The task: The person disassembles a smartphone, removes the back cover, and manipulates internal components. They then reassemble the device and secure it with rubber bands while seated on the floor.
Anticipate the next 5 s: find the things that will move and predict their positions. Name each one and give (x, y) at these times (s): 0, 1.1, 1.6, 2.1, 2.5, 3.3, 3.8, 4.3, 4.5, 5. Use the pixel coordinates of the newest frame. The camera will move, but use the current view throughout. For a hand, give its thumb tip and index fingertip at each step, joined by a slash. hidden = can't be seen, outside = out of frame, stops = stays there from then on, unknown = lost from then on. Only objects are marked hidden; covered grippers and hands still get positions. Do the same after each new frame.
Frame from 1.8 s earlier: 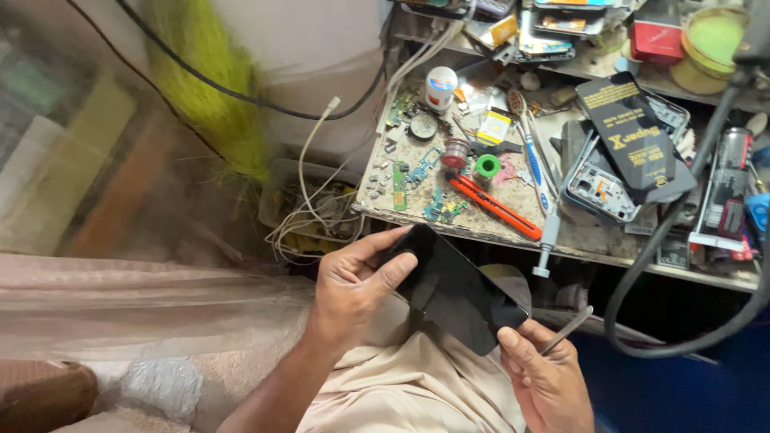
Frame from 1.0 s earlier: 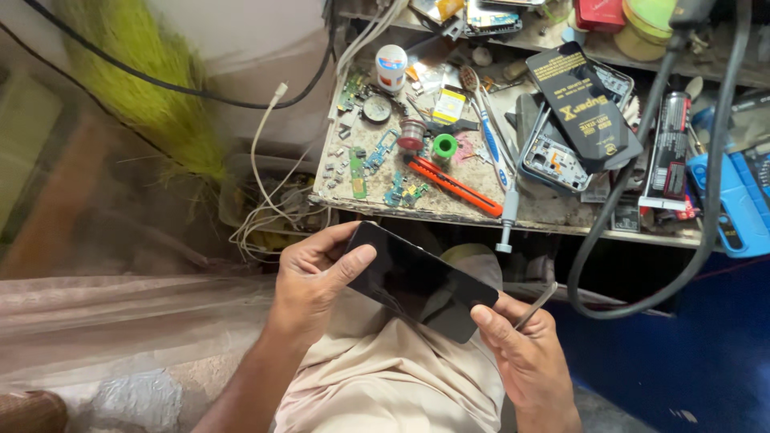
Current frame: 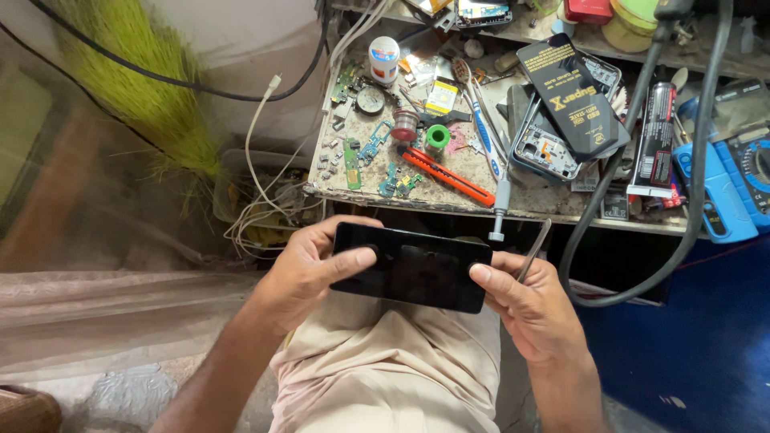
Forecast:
black smartphone with exposed battery: (410, 267) (420, 305) (434, 313) (430, 313) (430, 312) (430, 313) (434, 313) (430, 316) (429, 316) (416, 240)
metal tweezers: (534, 251) (535, 258) (533, 277) (518, 285) (515, 285) (517, 286) (515, 289) (509, 296) (510, 296) (509, 279)
left hand: (363, 258)/(375, 234) (370, 345)/(385, 324) (400, 345)/(405, 264) (439, 268)/(454, 260) (442, 270)/(447, 260) (442, 270)/(454, 265) (444, 271)/(454, 265) (441, 272)/(448, 273) (441, 272)/(450, 271) (406, 334)/(403, 249)
right hand: (478, 273)/(475, 274) (540, 307)/(495, 250) (479, 295)/(474, 282) (465, 299)/(461, 284) (464, 297)/(460, 282) (465, 296)/(462, 284) (462, 298)/(460, 283) (457, 302)/(457, 290) (459, 305)/(457, 292) (473, 277)/(474, 272)

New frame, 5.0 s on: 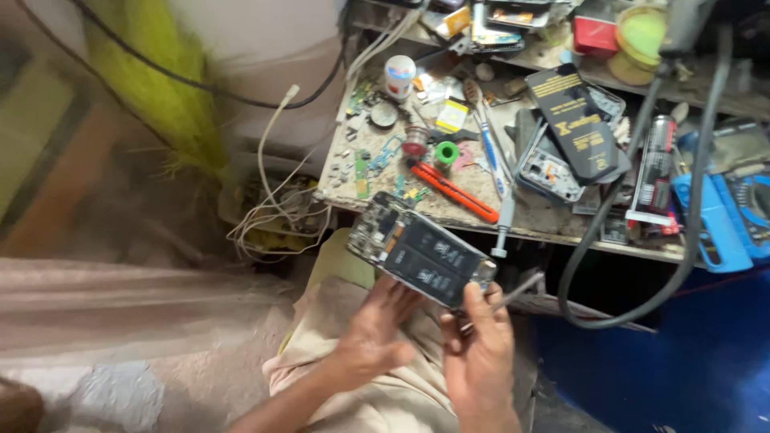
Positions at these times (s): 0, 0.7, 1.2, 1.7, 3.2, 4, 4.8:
black smartphone with exposed battery: (421, 253) (389, 248) (390, 250) (405, 255) (372, 250) (389, 281) (404, 292)
metal tweezers: (510, 296) (482, 334) (478, 328) (474, 323) (460, 305) (471, 262) (458, 241)
left hand: (409, 342)/(410, 260) (385, 262)/(408, 232) (387, 269)/(403, 233) (399, 286)/(416, 248) (375, 271)/(389, 228) (388, 282)/(399, 268) (408, 298)/(410, 277)
right hand: (475, 291)/(476, 287) (432, 328)/(430, 308) (427, 333)/(423, 311) (428, 323)/(438, 301) (429, 314)/(418, 302) (442, 284)/(434, 271) (433, 266)/(426, 259)

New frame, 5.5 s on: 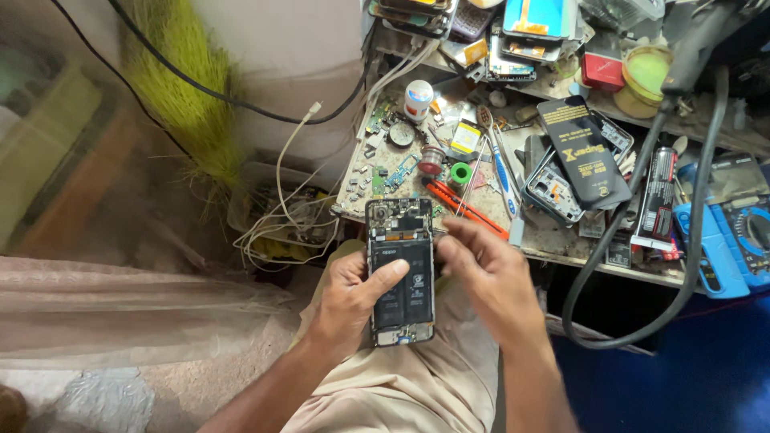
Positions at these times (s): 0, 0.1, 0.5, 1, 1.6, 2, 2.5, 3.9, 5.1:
black smartphone with exposed battery: (401, 272) (405, 261) (423, 309) (405, 312) (407, 338) (414, 343) (418, 309) (413, 324) (427, 315)
left hand: (400, 267)/(410, 264) (405, 259)/(415, 253) (392, 278)/(406, 212) (373, 296)/(370, 273) (371, 317)/(375, 307) (379, 325)/(383, 306) (385, 309)/(377, 277) (375, 324)/(377, 294) (356, 298)/(381, 299)
right hand: (445, 248)/(442, 226) (428, 280)/(420, 254) (450, 339)/(407, 316) (466, 341)/(451, 324) (462, 351)/(452, 336) (462, 350)/(455, 331) (443, 345)/(437, 328) (476, 331)/(462, 318) (484, 321)/(476, 314)

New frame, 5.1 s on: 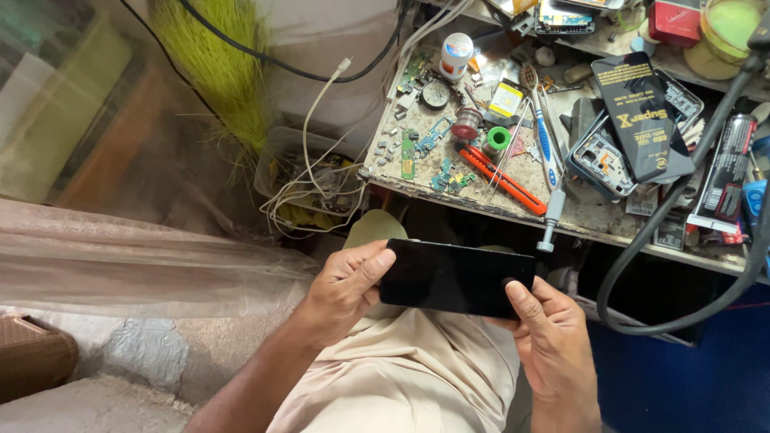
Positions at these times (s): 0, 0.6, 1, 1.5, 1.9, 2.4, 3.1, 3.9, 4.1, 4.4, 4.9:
black smartphone with exposed battery: (457, 279) (453, 279) (449, 277) (470, 237) (441, 211) (418, 224) (407, 226) (415, 235) (416, 235) (421, 237) (448, 259)
black Super X screen protector sheet: (635, 115) (635, 115) (635, 115) (635, 115) (635, 115) (645, 112) (524, 104) (517, 116) stops
silver phone midframe: (630, 138) (630, 138) (630, 138) (630, 138) (630, 138) (630, 138) (630, 138) (655, 137) (685, 119) outside (468, 264)
left hand: (385, 256)/(410, 260) (401, 268)/(412, 257) (398, 264)/(408, 251) (455, 235)/(476, 208) (444, 204)/(459, 183) (423, 216)/(437, 195) (411, 219)/(425, 197) (419, 230)/(432, 206) (421, 229)/(433, 207) (425, 226)/(442, 209) (415, 205)/(468, 217)
right hand: (517, 288)/(508, 281) (506, 291)/(497, 282) (497, 295)/(492, 271) (487, 286)/(493, 273) (608, 216)/(671, 180) (635, 149)/(717, 103) (511, 129)/(573, 131) (671, 170)/(669, 189) (697, 161)/(694, 176) (705, 165)/(717, 178) (523, 208)/(527, 196)

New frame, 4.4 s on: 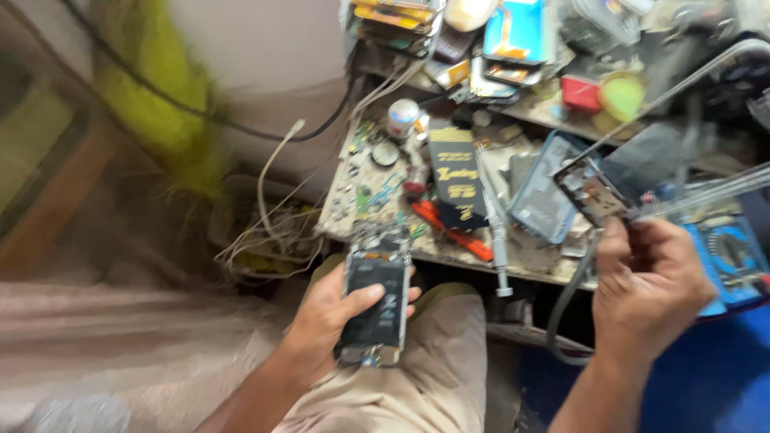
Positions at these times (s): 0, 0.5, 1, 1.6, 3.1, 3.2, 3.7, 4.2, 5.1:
black smartphone with exposed battery: (374, 297) (401, 317) (402, 313) (404, 318) (421, 337) (422, 339) stops
silver phone midframe: (680, 144) (418, 318) (406, 312) (407, 317) (423, 336) (424, 339) stops
left hand: (377, 287)/(393, 267) (366, 265)/(418, 273) (393, 299)/(413, 276) (398, 354)/(420, 280) (419, 338)/(436, 300) (420, 339)/(437, 301) (410, 326)/(434, 313) stops
right hand: (609, 223)/(621, 232) (465, 265)/(466, 257) (449, 272)/(443, 255) (422, 292)/(433, 248) (439, 317)/(453, 269) (439, 318)/(453, 270) (436, 319)/(449, 272) (437, 324)/(445, 271) (439, 328)/(447, 275)

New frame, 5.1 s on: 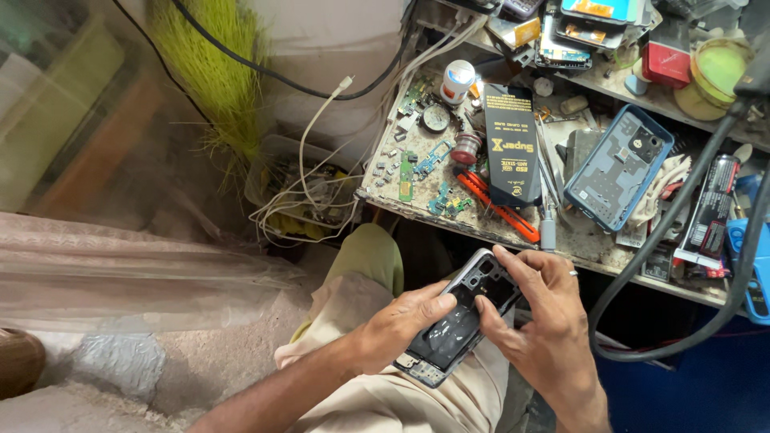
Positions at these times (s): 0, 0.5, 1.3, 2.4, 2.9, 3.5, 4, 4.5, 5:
black smartphone with exposed battery: (458, 316) (456, 333) (441, 332) (463, 263) (481, 235) (444, 289) (455, 330) (458, 339) (496, 379)
silver phone midframe: (460, 316) (456, 333) (441, 332) (463, 263) (481, 235) (444, 289) (455, 330) (458, 339) (496, 379)
left hand: (449, 297)/(478, 290) (458, 333)/(483, 301) (431, 301)/(446, 310) (441, 251)/(461, 250) (440, 295)/(450, 287) (412, 235)/(430, 237) (436, 297)/(442, 283) (445, 309)/(453, 291) (453, 343)/(466, 322)
right hand: (482, 304)/(499, 249) (504, 306)/(497, 289) (510, 311)/(498, 303) (486, 310)/(476, 300) (485, 317)/(476, 298) (455, 356)/(447, 340) (495, 317)/(489, 307) (501, 318)/(487, 310) (457, 313)/(431, 314)

